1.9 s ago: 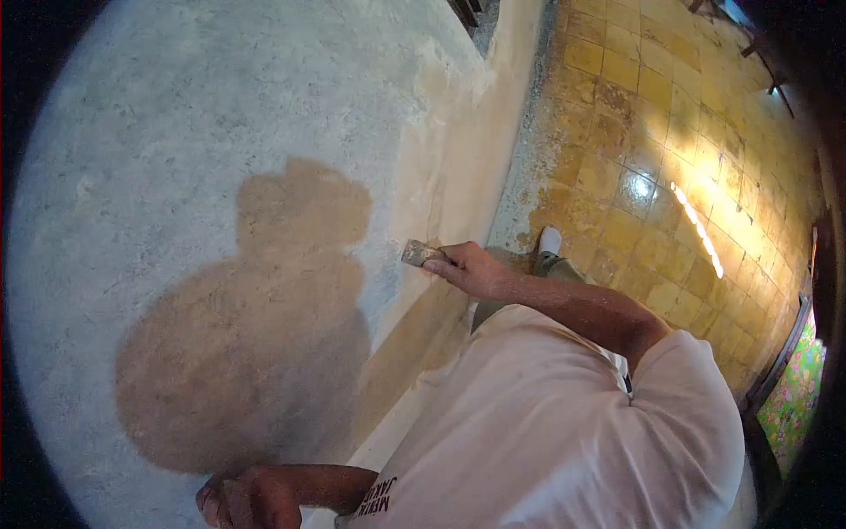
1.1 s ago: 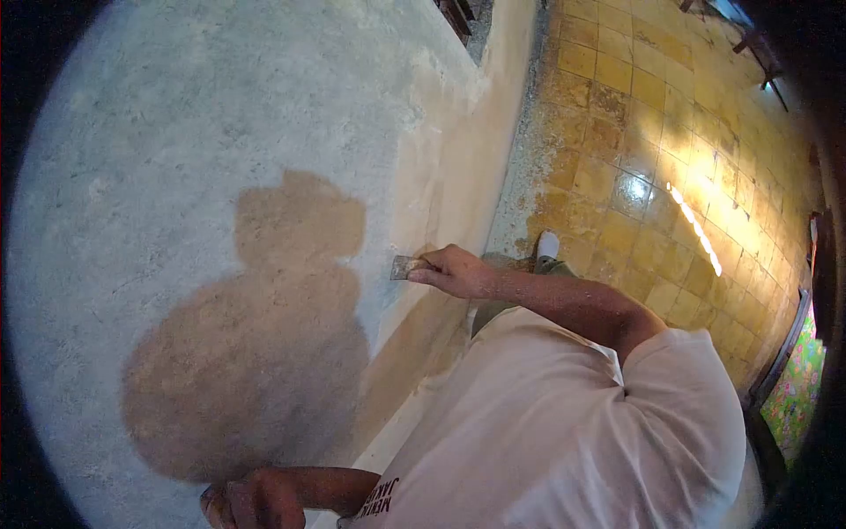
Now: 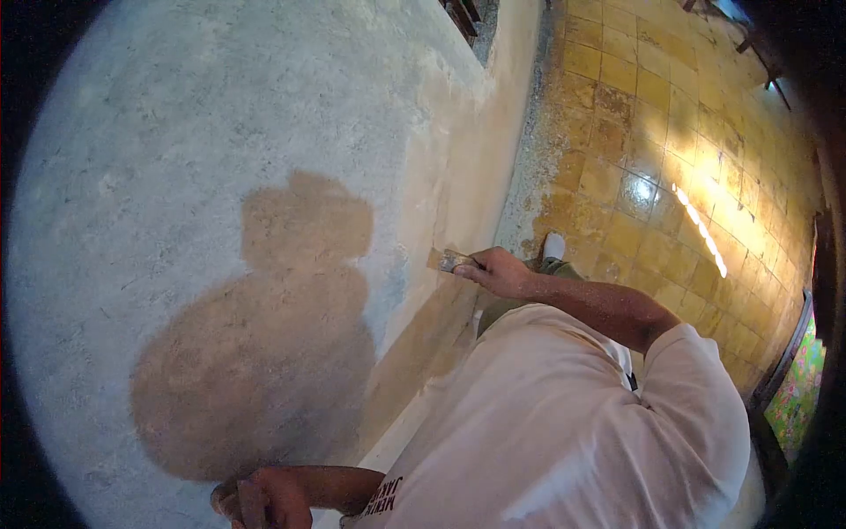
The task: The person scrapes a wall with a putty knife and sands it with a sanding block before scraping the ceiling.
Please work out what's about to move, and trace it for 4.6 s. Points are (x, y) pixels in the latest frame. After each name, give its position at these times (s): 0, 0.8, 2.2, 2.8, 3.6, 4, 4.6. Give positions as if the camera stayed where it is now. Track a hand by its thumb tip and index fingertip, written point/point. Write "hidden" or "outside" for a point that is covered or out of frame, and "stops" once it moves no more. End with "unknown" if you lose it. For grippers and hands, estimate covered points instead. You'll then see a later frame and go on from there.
putty knife with black handle: (461, 264) (454, 260) (456, 260) (452, 262) (459, 258) (451, 255) (443, 262)

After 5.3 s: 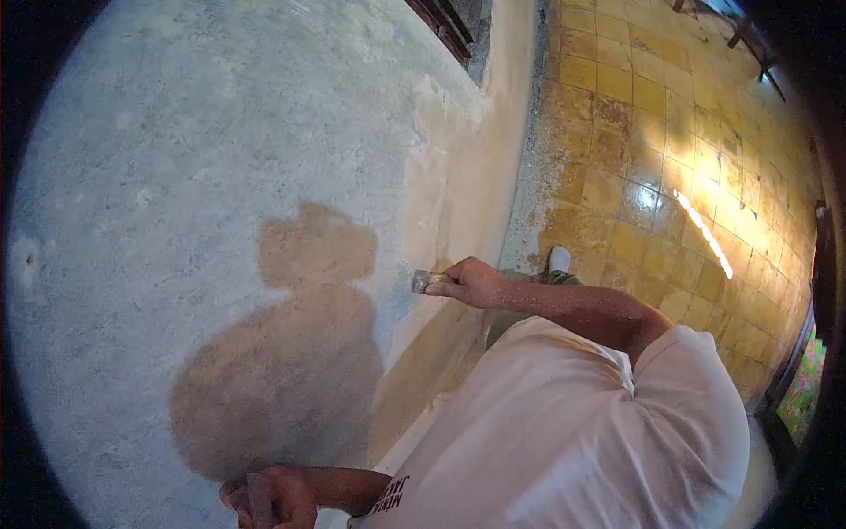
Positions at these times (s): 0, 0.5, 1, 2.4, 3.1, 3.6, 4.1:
putty knife with black handle: (438, 283) (445, 281) (462, 277) (573, 291) (642, 355) (627, 192) (505, 33)
gray oblong sanding block: (260, 500) (262, 503) (265, 507) (282, 514) (312, 508) (274, 503) (248, 466)
left hand: (232, 492)/outside (228, 490)/(240, 522) (237, 500)/outside (285, 524)/(258, 500) (317, 517)/(304, 495) (282, 520)/(254, 493) (240, 476)/(213, 449)
right hand: (433, 292)/(455, 293) (436, 293)/(453, 291) (452, 288)/(471, 287) (573, 316)/(573, 286) (651, 331)/(649, 312) (630, 158)/(631, 151) (499, 5)/(502, 20)

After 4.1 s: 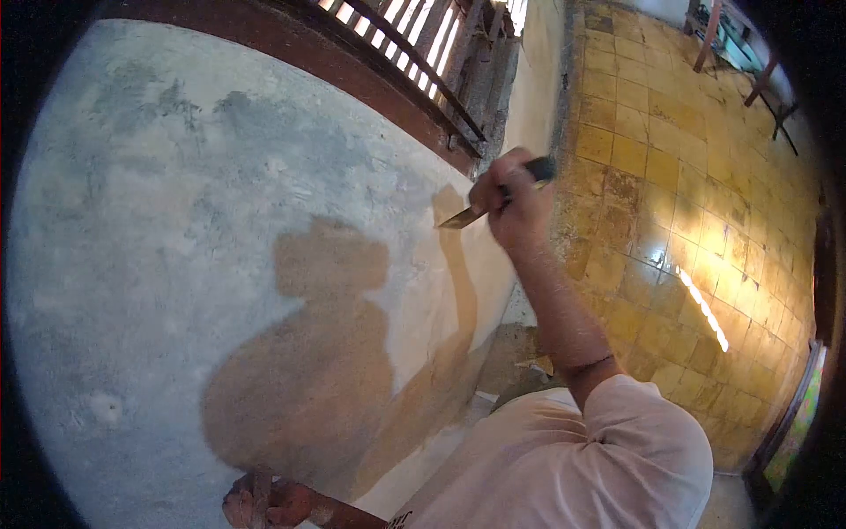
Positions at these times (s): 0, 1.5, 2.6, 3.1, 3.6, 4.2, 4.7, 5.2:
putty knife with black handle: (494, 198) (498, 282) (387, 484) (406, 473) (405, 484) (386, 478) (392, 477) (393, 474)
gray oblong sanding block: (260, 500) (268, 499) (428, 497) (436, 453) (313, 434) (242, 502) stops
left hand: (254, 506)/(234, 484) (272, 509)/(246, 484) (426, 506)/(423, 493) (434, 483)/(417, 472) (411, 486)/(407, 480) (387, 480)/(394, 475) (387, 478)/(397, 472) (387, 476)/(397, 469)
right hand: (493, 166)/(495, 179) (506, 295)/(509, 267) (445, 493)/(424, 489) (452, 460)/(444, 451) (323, 442)/(304, 425) (242, 505)/(226, 510) stops

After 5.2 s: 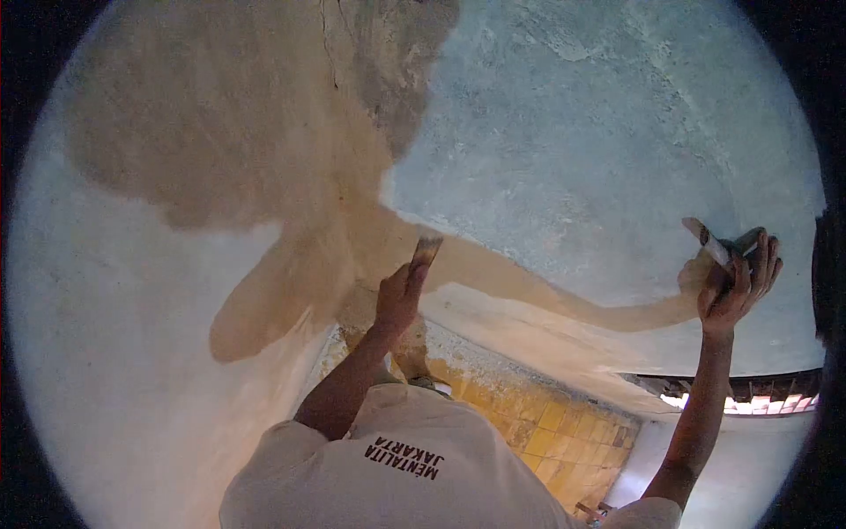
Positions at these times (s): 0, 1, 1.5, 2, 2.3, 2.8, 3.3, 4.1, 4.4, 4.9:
putty knife with black handle: (416, 272) (414, 285) (399, 271) (395, 254) (398, 255) (385, 258) (382, 247) (390, 205) (376, 261) (383, 248)
left hand: (423, 270)/(420, 276) (423, 279)/(421, 287) (411, 263)/(406, 266) (406, 254)/(398, 258) (407, 256)/(399, 260) (393, 252)/(399, 254) (391, 239)/(390, 259) (397, 204)/(403, 217) (382, 252)/(388, 264) (391, 246)/(395, 255)

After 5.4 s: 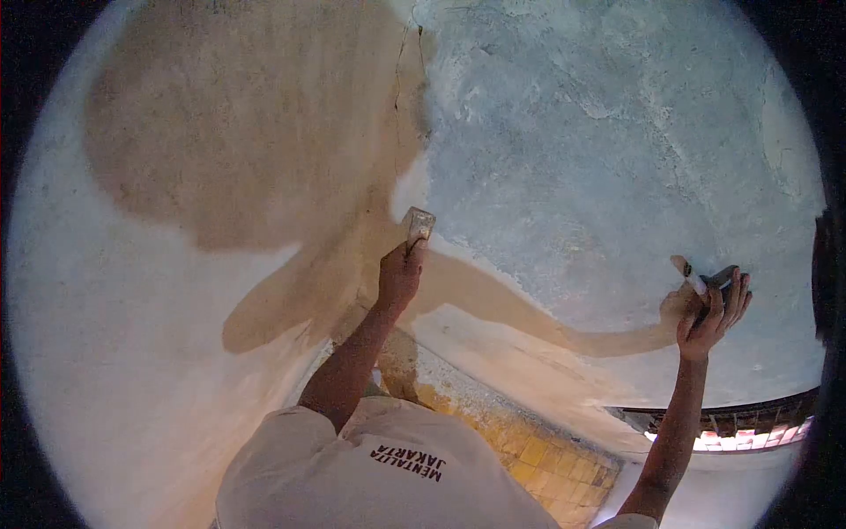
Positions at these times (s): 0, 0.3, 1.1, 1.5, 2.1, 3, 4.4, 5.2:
putty knife with black handle: (412, 245) (412, 252) (410, 256) (409, 230) (404, 222) (394, 238) (384, 265) (388, 252)
left hand: (422, 248)/(420, 261) (418, 253)/(419, 268) (416, 252)/(415, 272) (419, 225)/(412, 247) (410, 210)/(405, 236) (395, 236)/(393, 261) (398, 254)/(393, 275) (396, 240)/(397, 267)

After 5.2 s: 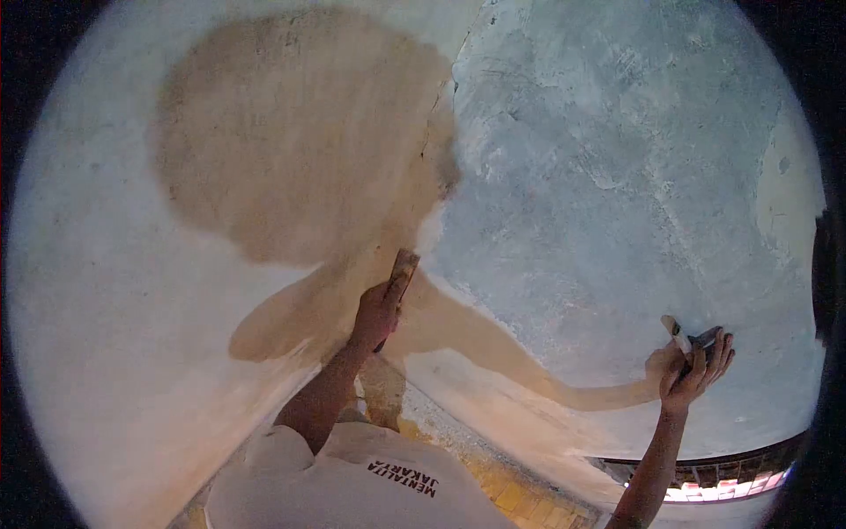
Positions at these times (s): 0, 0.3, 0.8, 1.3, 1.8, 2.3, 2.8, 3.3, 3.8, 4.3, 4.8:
putty knife with black handle: (395, 290) (414, 266) (406, 268) (404, 258) (403, 276) (405, 264) (392, 285) (391, 302) (400, 287) (403, 279) (411, 271)
left hand: (404, 279)/(402, 305) (419, 259)/(416, 284) (411, 261)/(406, 287) (409, 252)/(402, 279) (409, 268)/(404, 295) (415, 257)/(410, 283) (403, 273)/(398, 297) (404, 285)/(398, 309) (408, 275)/(401, 301) (410, 270)/(402, 296) (418, 265)/(409, 293)

